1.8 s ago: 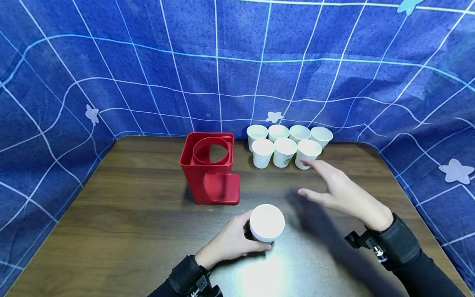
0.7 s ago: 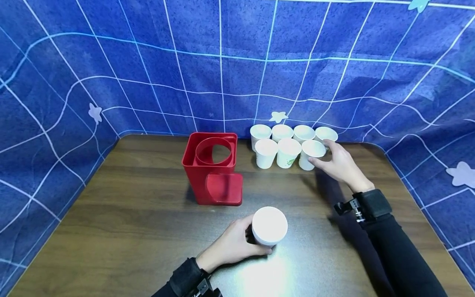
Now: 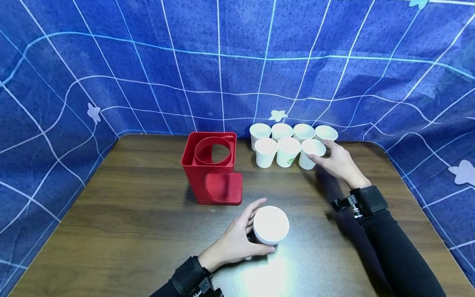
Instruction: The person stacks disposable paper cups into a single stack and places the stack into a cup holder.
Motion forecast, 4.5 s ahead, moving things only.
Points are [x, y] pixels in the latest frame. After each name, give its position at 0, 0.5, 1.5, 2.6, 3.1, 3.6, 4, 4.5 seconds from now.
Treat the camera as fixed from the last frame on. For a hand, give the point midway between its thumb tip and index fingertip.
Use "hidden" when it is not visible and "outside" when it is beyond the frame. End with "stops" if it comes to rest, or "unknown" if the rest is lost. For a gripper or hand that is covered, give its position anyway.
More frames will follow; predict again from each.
white paper cup with green logo: [312, 153] [314, 156] [310, 168] [288, 194] [276, 216] [273, 223] stops
left hand: [265, 223] [269, 231] [270, 231] [269, 233] [269, 235] [270, 233] [271, 232] [271, 229]
right hand: [309, 149] [311, 151] [309, 163] [290, 193] [275, 213] [270, 222] [267, 227] [273, 212]

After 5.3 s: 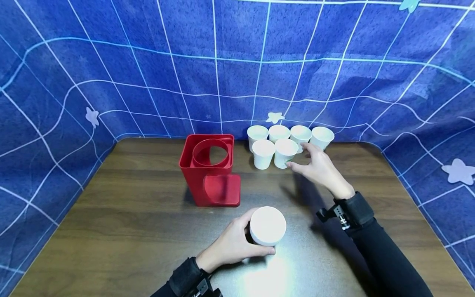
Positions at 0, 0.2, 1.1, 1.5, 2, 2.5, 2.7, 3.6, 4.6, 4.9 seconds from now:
white paper cup with green logo: [285, 153] [285, 153] [284, 153] [287, 154] [291, 162] [291, 169] [289, 171] [271, 204] [266, 222] [266, 222]
right hand: [290, 153] [287, 153] [284, 147] [287, 150] [290, 159] [291, 167] [290, 170] [274, 202] [267, 219] [266, 216]

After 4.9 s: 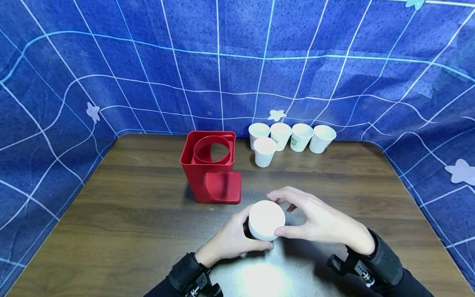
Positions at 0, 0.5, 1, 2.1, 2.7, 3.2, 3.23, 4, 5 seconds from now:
white paper cup with green logo: [264, 152] [264, 152] [264, 152] [264, 152] [264, 151] [267, 155] [267, 155] [276, 171] [283, 191]
right hand: [267, 214] [265, 217] [268, 176] [264, 146] [260, 147] [265, 150] [265, 151] [273, 168] [282, 188]

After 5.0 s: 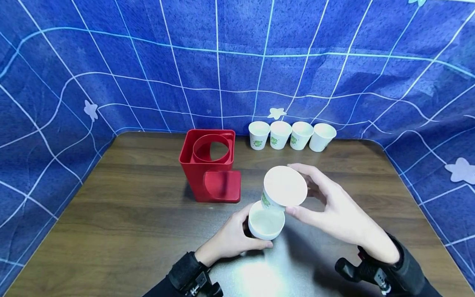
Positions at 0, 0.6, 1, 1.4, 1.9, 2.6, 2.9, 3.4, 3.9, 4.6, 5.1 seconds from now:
white paper cup with green logo: [283, 191] [274, 207] [269, 214] [267, 217] stops
white paper cup with green logo: [322, 136] [322, 136] [322, 136] [322, 136] [322, 136] [322, 136] [322, 136] [322, 136] [322, 136] [324, 141] [323, 146]
right hand: [282, 188] [274, 204] [268, 210] [266, 214] [265, 215] [290, 162] [307, 131] [320, 126] [320, 127] [324, 132] [324, 138]

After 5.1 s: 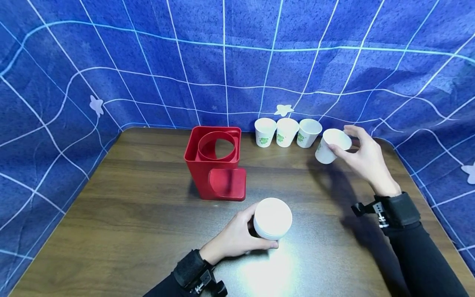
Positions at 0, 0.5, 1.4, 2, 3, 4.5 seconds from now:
white paper cup with green logo: [332, 145] [315, 158] [280, 208] [276, 217] stops
right hand: [333, 137] [318, 149] [276, 201] [269, 211] [285, 178] [308, 129]

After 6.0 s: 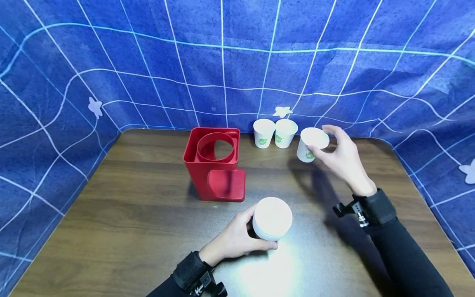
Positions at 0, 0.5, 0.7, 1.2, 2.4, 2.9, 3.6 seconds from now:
white paper cup with green logo: [312, 144] [300, 167] [293, 182] [278, 207] [272, 217] stops
right hand: [311, 137] [305, 163] [298, 178] [279, 201] [271, 213] [281, 173] [292, 131]

